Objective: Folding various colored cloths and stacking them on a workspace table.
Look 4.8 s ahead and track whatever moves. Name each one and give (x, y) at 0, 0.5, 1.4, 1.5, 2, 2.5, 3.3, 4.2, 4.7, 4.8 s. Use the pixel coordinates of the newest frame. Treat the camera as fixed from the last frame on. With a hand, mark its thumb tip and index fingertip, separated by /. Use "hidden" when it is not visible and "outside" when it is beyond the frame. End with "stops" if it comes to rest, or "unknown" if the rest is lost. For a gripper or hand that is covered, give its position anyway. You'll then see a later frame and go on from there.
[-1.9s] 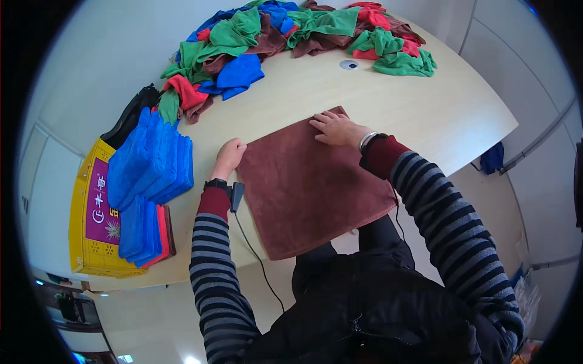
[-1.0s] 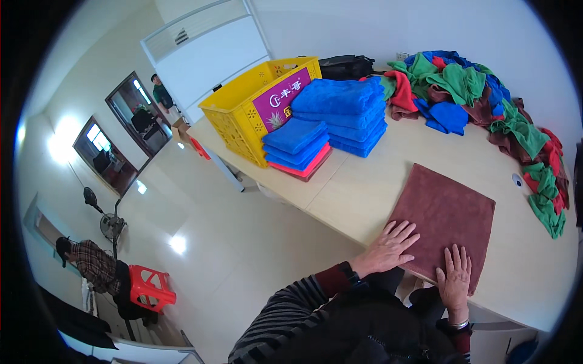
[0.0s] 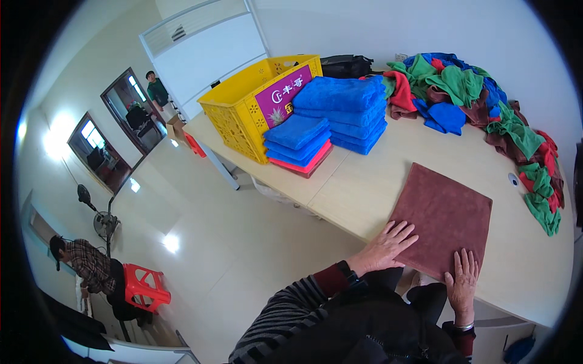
small brown cloth: (440, 222) (439, 225) (438, 233) (435, 234) (446, 231) (438, 220) (437, 220) (439, 227) (440, 230) (441, 231)
left hand: (402, 265)/(418, 234) (396, 262)/(414, 240) (385, 256)/(395, 250) (385, 256)/(393, 250) (395, 216)/(396, 211) (406, 187)/(406, 184) (395, 196)/(391, 184) (389, 206)/(392, 191) stops
right hand: (447, 275)/(459, 253) (447, 284)/(457, 258) (469, 292)/(466, 279) (469, 292)/(467, 280) (485, 259)/(484, 253) (479, 218)/(481, 217) (479, 232)/(483, 232) (481, 244)/(484, 240) (473, 267)/(480, 254) (470, 271)/(478, 255)

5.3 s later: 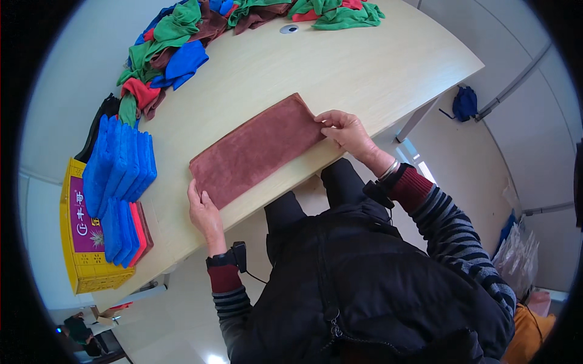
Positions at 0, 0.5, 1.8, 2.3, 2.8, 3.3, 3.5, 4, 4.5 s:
small brown cloth: (257, 150) (264, 149) (265, 141) (248, 147) (255, 154) (258, 154) (260, 156) (255, 156) (241, 166)
left hand: (204, 192)/(193, 180) (222, 168)/(215, 149) unknown
right hand: (325, 133)/(316, 121) (326, 139)/(316, 128) (330, 141)/(319, 145) (297, 122)/(294, 116) (284, 140)/(285, 113) (269, 153)/(264, 129) (284, 150)/(279, 125) (278, 144)/(275, 119) (240, 165)/(237, 140)

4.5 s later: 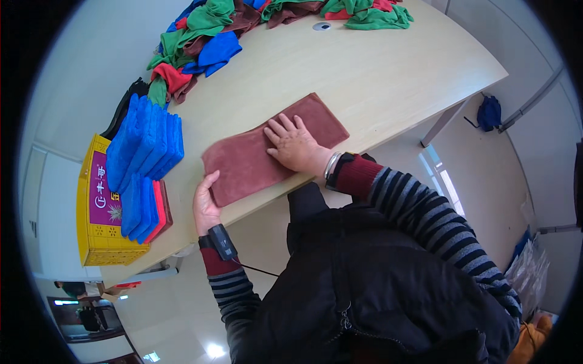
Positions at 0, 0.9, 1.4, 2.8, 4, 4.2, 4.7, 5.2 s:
small brown cloth: (271, 152) (290, 137) (292, 139) (285, 144) (283, 140) (285, 138) (288, 142) (297, 136)
left hand: (219, 173)/(222, 162) (300, 124)/(285, 98) (267, 134)/(262, 121) (270, 134)/(260, 118) (281, 180)/(279, 159) (276, 189)/(275, 166) (280, 154)/(266, 135) (293, 149)/(274, 132)
right hand: (270, 151)/(268, 127) (294, 199)/(283, 182) (300, 195)/(284, 175) (287, 138)/(280, 118) (290, 137)/(285, 117) (291, 136)/(286, 115) (280, 143)/(274, 123) (302, 121)/(298, 102)

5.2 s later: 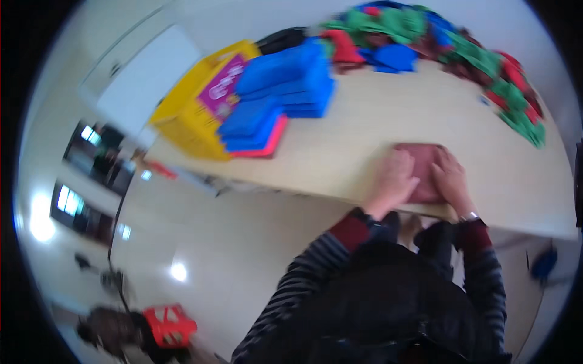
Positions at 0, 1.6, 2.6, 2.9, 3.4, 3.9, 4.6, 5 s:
small brown cloth: (422, 173) (413, 166) (414, 169) (414, 172) (415, 171) (414, 172) (414, 177) (410, 171)
right hand: (433, 165)/(437, 148) (418, 164)/(416, 145) (423, 168)/(420, 149) stops

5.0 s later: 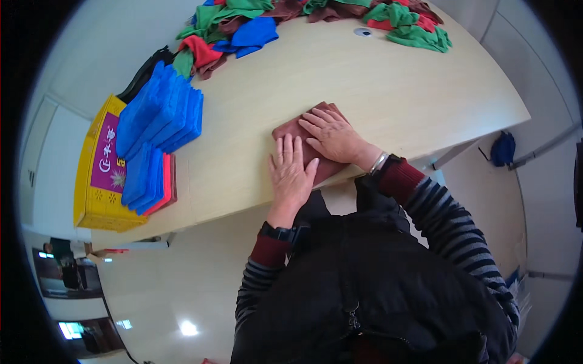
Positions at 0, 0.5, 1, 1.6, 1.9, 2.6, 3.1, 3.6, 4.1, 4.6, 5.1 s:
small brown cloth: (310, 143) (319, 142) (322, 144) (320, 150) (320, 150) (321, 149) (322, 147) (323, 148) (319, 148) (323, 147) (316, 148)
left hand: (317, 161)/(296, 137) (300, 164)/(284, 142) (287, 149)/(275, 130) (290, 134)/(288, 130) (287, 137)/(284, 134) (287, 135)/(278, 138) (286, 134)/(278, 135) (304, 151)/(293, 132) unknown
right hand: (310, 138)/(304, 120) (335, 121)/(336, 102) (296, 147)/(295, 127) (316, 118)/(302, 103) (317, 117)/(313, 110) (320, 113)/(323, 109) (326, 112)/(328, 106) (294, 147)/(293, 126) (322, 127)/(322, 108) (311, 152)/(306, 130) (327, 135)/(326, 114)

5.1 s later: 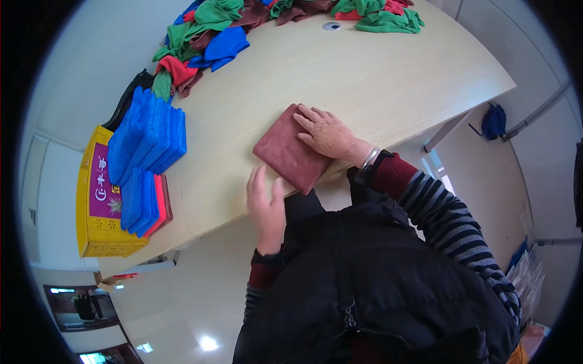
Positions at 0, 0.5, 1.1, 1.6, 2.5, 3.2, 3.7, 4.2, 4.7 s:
small brown cloth: (293, 149) (254, 217) (110, 199) (130, 201) (123, 203) stops
large green cloth: (391, 22) (391, 22) (391, 22) (391, 22) (394, 23) (309, 106) (315, 106) (266, 104) (252, 95)
left hand: (279, 180)/(262, 166) (243, 226)/(242, 214) (102, 210)/(105, 203) (122, 223)/(124, 218) (254, 186)/(250, 183) (270, 186)/(261, 169) (235, 179)/(237, 177) (125, 121)/(137, 125) (104, 105)/(110, 101)
right hand: (300, 135)/(297, 114) (261, 198)/(247, 178) (293, 174)/(281, 157) (302, 171)/(293, 161) (367, 34)/(365, 31) (285, 191)/(276, 185) (283, 177)/(276, 166) (371, 75)/(367, 68) (393, 32)/(391, 30)

